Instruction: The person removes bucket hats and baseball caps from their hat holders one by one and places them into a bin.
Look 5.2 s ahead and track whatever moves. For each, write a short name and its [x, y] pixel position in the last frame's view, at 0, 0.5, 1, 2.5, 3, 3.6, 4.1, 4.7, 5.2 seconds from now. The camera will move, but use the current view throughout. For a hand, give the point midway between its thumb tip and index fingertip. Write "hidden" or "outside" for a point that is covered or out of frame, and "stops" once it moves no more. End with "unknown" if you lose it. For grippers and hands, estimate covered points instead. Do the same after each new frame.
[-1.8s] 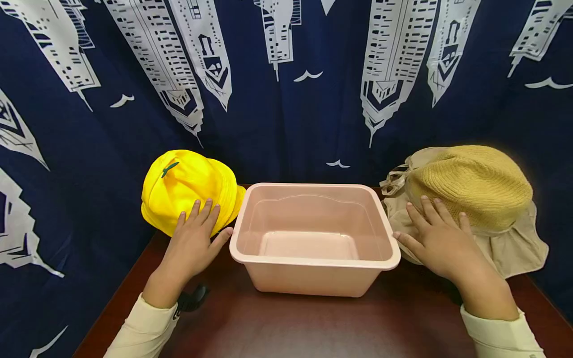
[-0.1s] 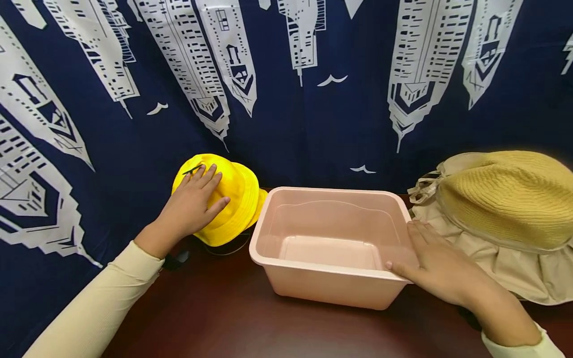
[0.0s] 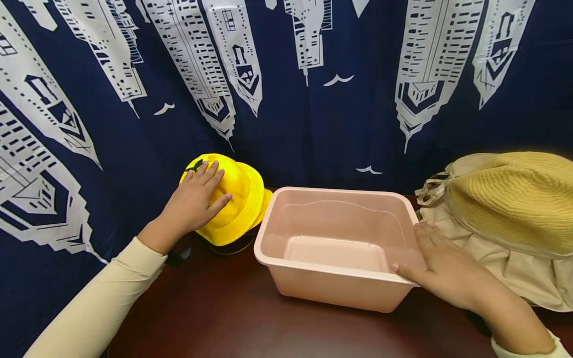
yellow bucket hat with green sprout: [227, 197] [227, 197] [221, 196] [238, 182] [276, 186] [321, 205] [343, 234] [356, 243] [348, 254]
left hand: [231, 184] [219, 167] [212, 163] [235, 131] [283, 134] [339, 160] [366, 203] [368, 223] [367, 238]

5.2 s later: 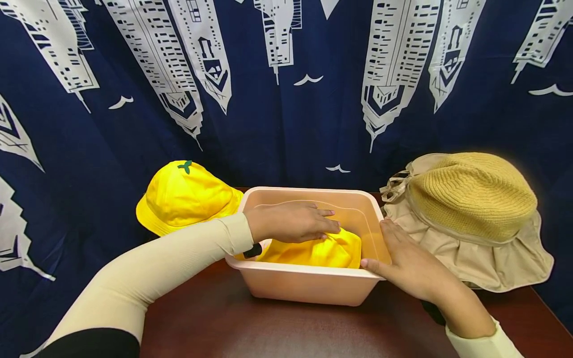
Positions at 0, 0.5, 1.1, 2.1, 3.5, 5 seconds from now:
yellow bucket hat with green sprout: [186, 196] [186, 196] [186, 196] [186, 196] [179, 210] [181, 204]
left hand: [338, 235] [335, 220] [282, 173] [196, 157] [192, 159] [188, 153]

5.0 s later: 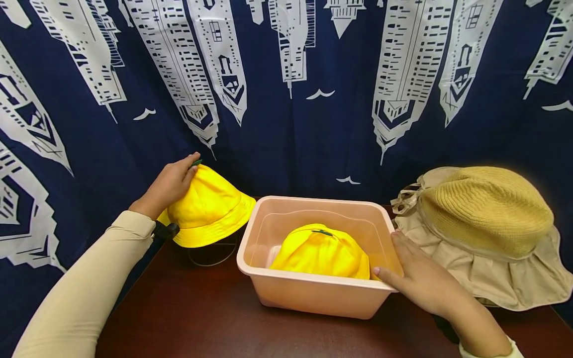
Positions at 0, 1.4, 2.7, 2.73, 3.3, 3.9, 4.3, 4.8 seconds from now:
yellow bucket hat with green sprout: [207, 206] [201, 210] [212, 205] [212, 205] [203, 204] [211, 194] [214, 192] [219, 200]

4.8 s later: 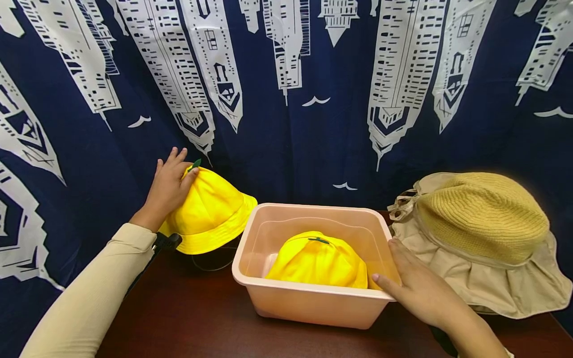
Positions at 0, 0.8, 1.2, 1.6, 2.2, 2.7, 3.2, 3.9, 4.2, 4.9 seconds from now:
yellow bucket hat with green sprout: [209, 210] [216, 207] [215, 203] [212, 204] [208, 202] [206, 208] [201, 216] [196, 216] [196, 213] [194, 212]
left hand: [202, 165] [205, 171] [204, 174] [205, 166] [201, 160] [199, 173] [198, 184] [187, 209] [190, 220] [209, 223]

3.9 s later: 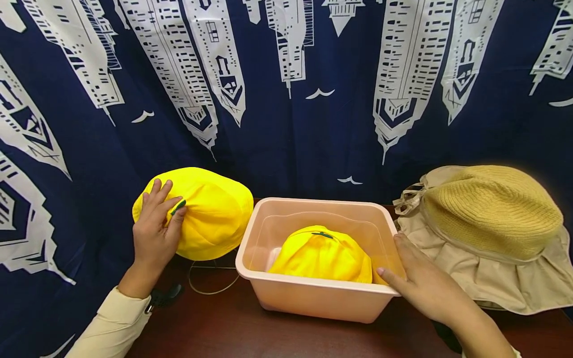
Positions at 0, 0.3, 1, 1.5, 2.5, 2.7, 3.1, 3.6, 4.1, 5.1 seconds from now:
yellow bucket hat with green sprout: [199, 212] [199, 209] [197, 207] [199, 198] [196, 204] [204, 205] [212, 203] [283, 213] [315, 218] [329, 240]
left hand: [190, 205] [193, 215] [212, 218] [214, 208] [212, 241] [209, 231] [199, 166] [277, 152] [326, 166] [322, 200]

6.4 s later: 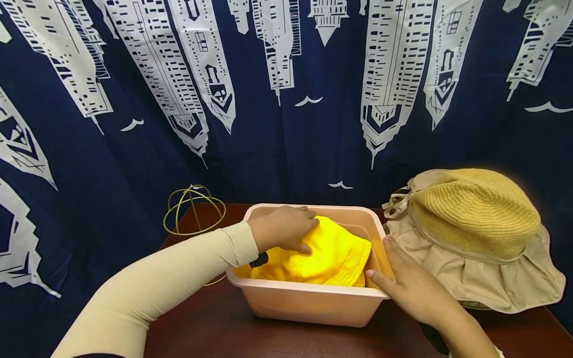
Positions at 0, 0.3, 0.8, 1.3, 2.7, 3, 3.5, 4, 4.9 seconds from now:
yellow bucket hat with green sprout: [322, 255] [324, 258] [322, 262] [309, 256] stops
left hand: [321, 240] [330, 248] [332, 256] [329, 238] [258, 253] stops

